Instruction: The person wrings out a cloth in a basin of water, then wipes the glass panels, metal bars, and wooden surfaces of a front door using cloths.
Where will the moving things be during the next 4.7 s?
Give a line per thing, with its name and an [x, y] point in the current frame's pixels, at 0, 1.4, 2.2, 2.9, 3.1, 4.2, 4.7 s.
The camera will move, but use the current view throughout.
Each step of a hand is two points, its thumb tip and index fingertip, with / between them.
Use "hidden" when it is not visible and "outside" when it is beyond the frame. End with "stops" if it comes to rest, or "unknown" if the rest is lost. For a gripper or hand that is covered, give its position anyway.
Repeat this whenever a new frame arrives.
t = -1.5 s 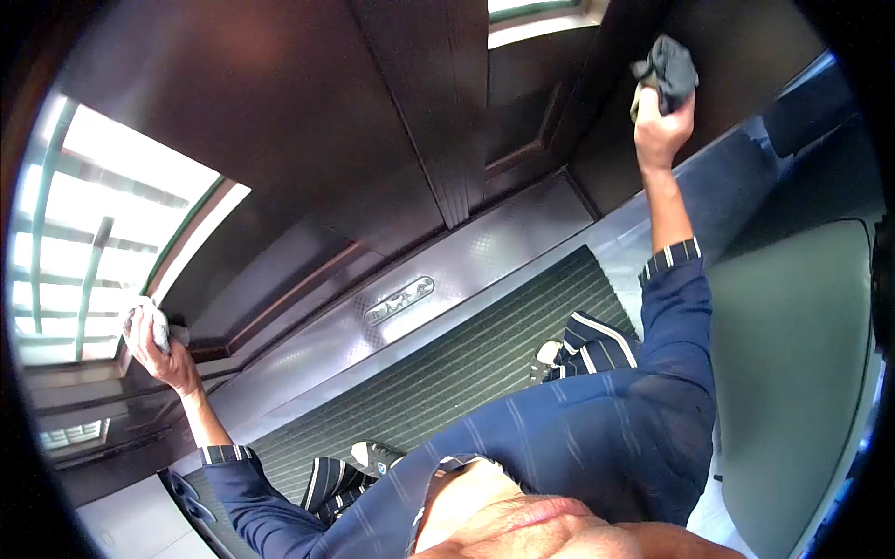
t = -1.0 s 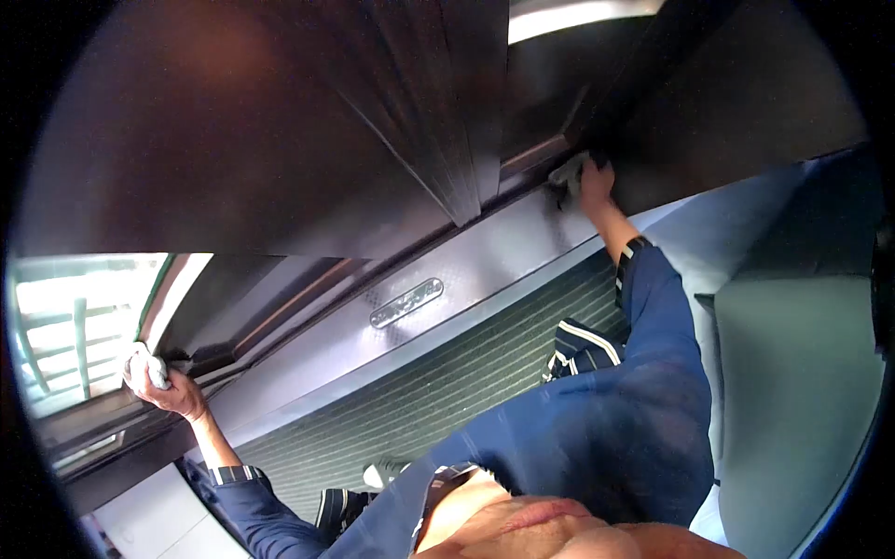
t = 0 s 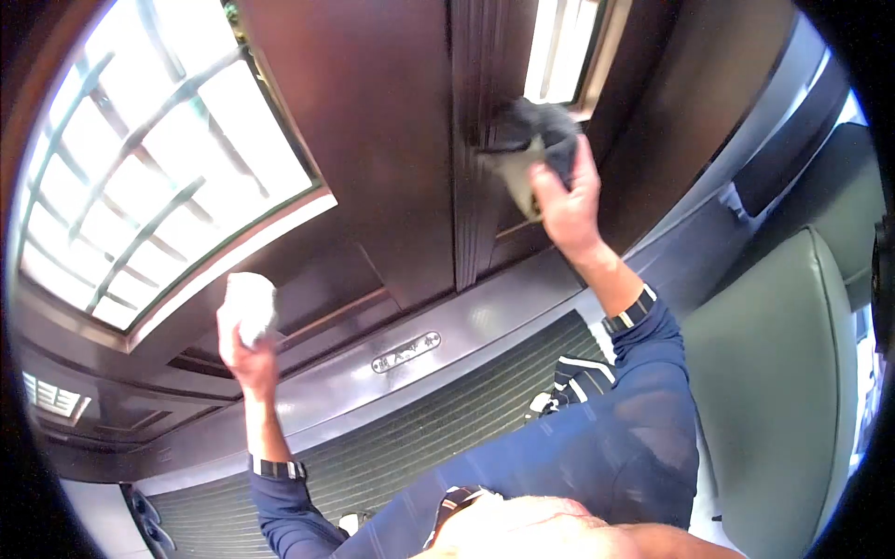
dark grey and olive cloth: [531, 148] [412, 355] [274, 338] [303, 209] [320, 161] [143, 313] [252, 204]
light grey cloth: [252, 305] hidden [642, 60] [637, 117] [633, 126] [553, 236] [536, 234]
left hand: [258, 324]/[248, 305] [377, 353]/[401, 327] [265, 356]/[251, 327] unknown

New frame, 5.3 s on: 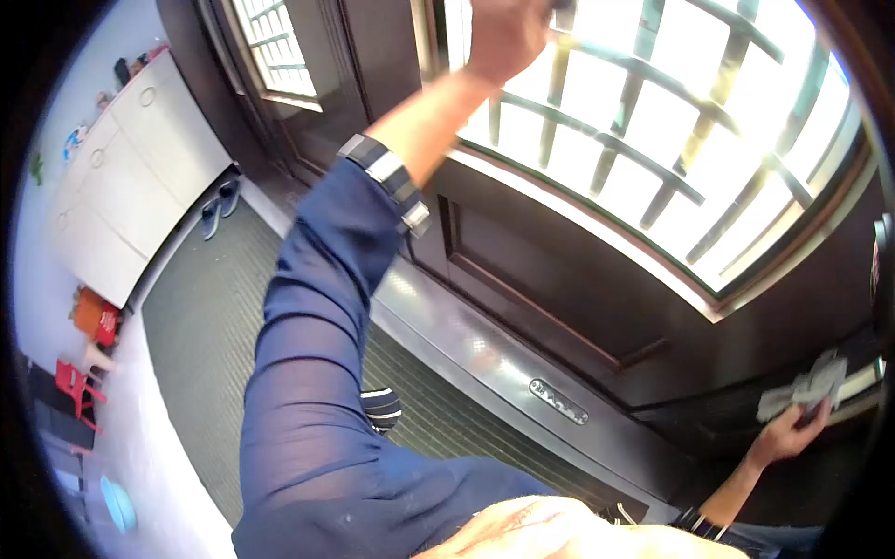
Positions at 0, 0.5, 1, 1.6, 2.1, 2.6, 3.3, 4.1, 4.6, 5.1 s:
dark grey and olive cloth: [559, 11] [521, 162] [465, 177] [369, 148] [333, 117] [423, 151] [625, 351] [427, 251] [497, 312] [517, 321]
light grey cloth: [807, 389] [670, 15] outside [491, 123] [442, 72] [676, 273] [632, 373] [666, 447] [745, 464] [672, 430]
left hand: [528, 2]/outside [495, 170]/[514, 163] [444, 191]/[452, 173] [367, 170]/[352, 145] [339, 129]/[316, 116] [417, 177]/[411, 152] [601, 354]/[619, 335] [426, 253]/[418, 240] [498, 313]/[493, 292] [519, 324]/[518, 303]
right hand: [805, 406]/[826, 398] [670, 51]/[655, 6] outside [510, 154]/[490, 144] [463, 98]/[442, 88] [680, 305]/[669, 276] [620, 384]/[619, 373] [658, 456]/[677, 451] [740, 460]/[752, 470] [667, 427]/[676, 434]

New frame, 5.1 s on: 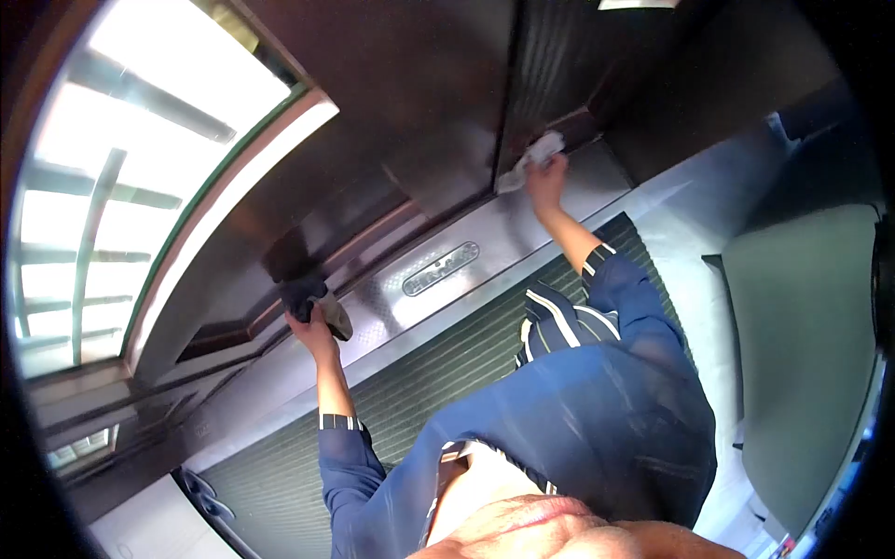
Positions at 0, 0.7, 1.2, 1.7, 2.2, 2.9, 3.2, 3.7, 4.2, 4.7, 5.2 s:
dark grey and olive cloth: [313, 303] [330, 295] [333, 304] [325, 303] [377, 271] [415, 315] [416, 311] [417, 327] [398, 298] [317, 317] [169, 395]
light grey cloth: [537, 155] [579, 148] [707, 96] [640, 162] [537, 184] [635, 142] [649, 178] [689, 170] [539, 170] [521, 185] [448, 231]
left hand: [317, 304]/[296, 295] [332, 294]/[311, 288] [335, 303]/[314, 295] [327, 302]/[308, 294] [380, 276]/[359, 264] [416, 316]/[399, 305] [417, 314]/[400, 302] [416, 329]/[401, 317] [393, 294]/[386, 286] [298, 314]/[297, 311] [164, 393]/[154, 404]
right hand: [529, 159]/[546, 151] [569, 149]/[585, 142] [706, 111]/[696, 87] [634, 165]/[633, 153] [537, 185]/[542, 177] [634, 151]/[633, 137] [652, 189]/[654, 181] [698, 163]/[704, 165] [548, 157]/[548, 150] [531, 178]/[528, 171] [448, 222]/[443, 204]

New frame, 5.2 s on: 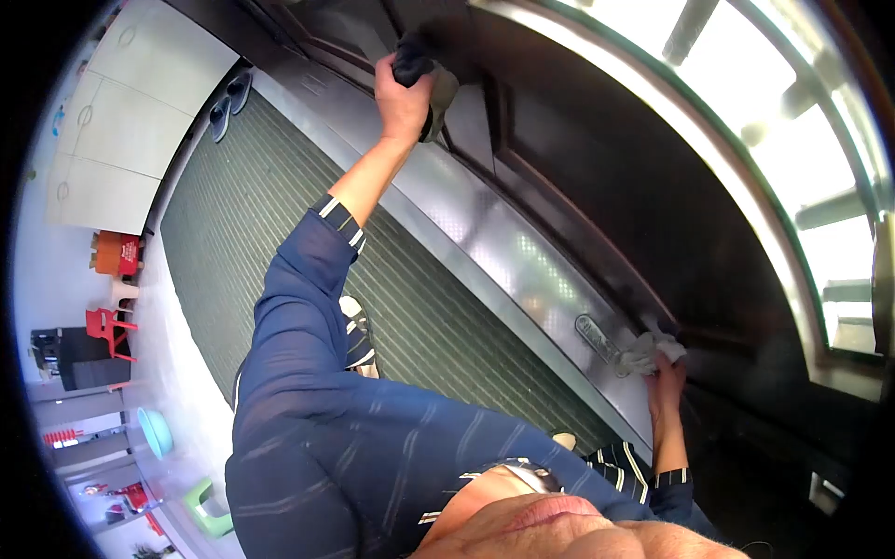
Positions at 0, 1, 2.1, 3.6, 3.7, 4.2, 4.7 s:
dark grey and olive cloth: [425, 81] [380, 30] [555, 155] [390, 8] [394, 71] [349, 17] [332, 58]
light grey cloth: [649, 352] [601, 281] [520, 255] [504, 19] [511, 25] [532, 31] [408, 26]
left hand: [428, 73]/[404, 58] [385, 46]/[357, 27] [522, 168]/[560, 147] [375, 25]/[378, 14] [392, 80]/[399, 73] [348, 28]/[340, 19] [324, 58]/[318, 47]
right hand: [660, 354]/[666, 342] [608, 296]/[625, 275] [521, 252]/[524, 229] [522, 36]/outside [527, 37]/outside [535, 37]/[538, 3] [418, 44]/[399, 41]

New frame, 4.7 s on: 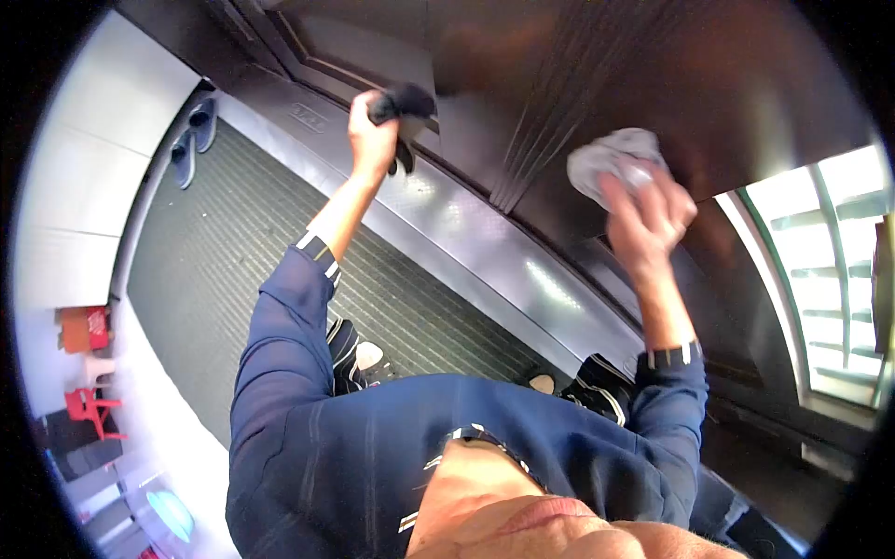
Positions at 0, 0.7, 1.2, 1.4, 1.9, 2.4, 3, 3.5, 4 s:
dark grey and olive cloth: [403, 115] [467, 156] [435, 162] [495, 209] [553, 244] [557, 247] [537, 85] [413, 128] [414, 102]
light grey cloth: [615, 162] [536, 263] [569, 283] [568, 288] [584, 294] [609, 330] [589, 266] [586, 279] [553, 266]
left hand: [391, 113]/[380, 95] [472, 170]/[454, 151] [435, 159]/[426, 154] [482, 196]/[478, 185] [547, 231]/[551, 230] [553, 223]/[557, 223] [529, 111]/[501, 70] [413, 131]/[397, 118] [410, 116]/[406, 93]
right hand: [624, 192]/[608, 183] [555, 267]/[539, 255] [582, 280]/[581, 269] [580, 280]/[576, 273] [595, 292]/[593, 287] [618, 328]/[614, 320] [604, 265]/[596, 256] [599, 278]/[596, 265] [565, 268]/[562, 249]

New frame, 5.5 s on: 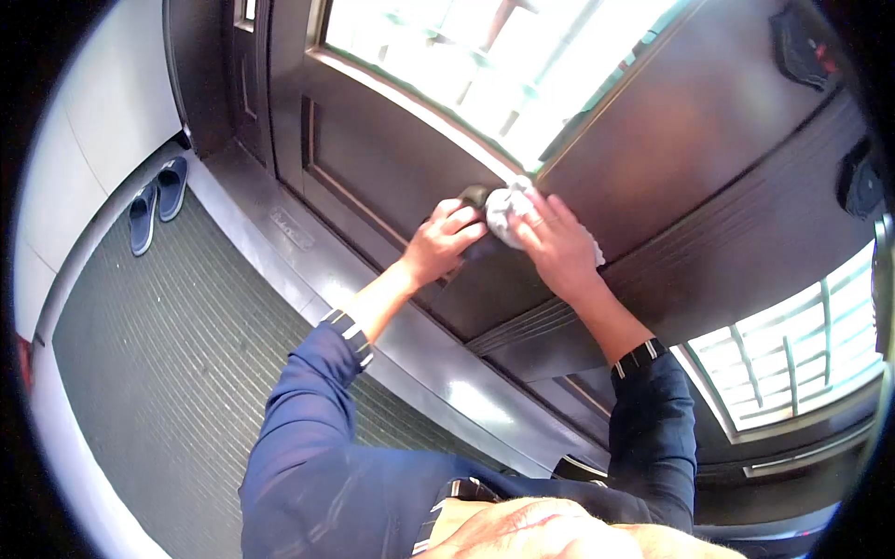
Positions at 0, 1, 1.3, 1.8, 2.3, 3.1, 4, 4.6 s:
dark grey and olive cloth: [475, 218] [340, 143] [311, 53] [293, 145] [393, 279] [312, 150] [433, 262] [547, 218]
light grey cloth: [517, 214] [668, 214] [670, 216] [683, 224] [694, 227] [662, 215] [661, 216] [585, 238]
left hand: [464, 241]/[482, 228] [337, 152]/[330, 137] [307, 50]/[302, 29] [294, 162]/[288, 145] [401, 289]/[391, 272] [314, 160]/[308, 145] [431, 263]/[425, 245] [525, 228]/[547, 216]
right hand: [530, 236]/[518, 218] [671, 236]/[680, 207] [652, 253]/[683, 211] [677, 245]/[695, 220] [687, 244]/[703, 220] [660, 232]/[672, 206] [661, 235]/[674, 206] [597, 264]/[591, 239]

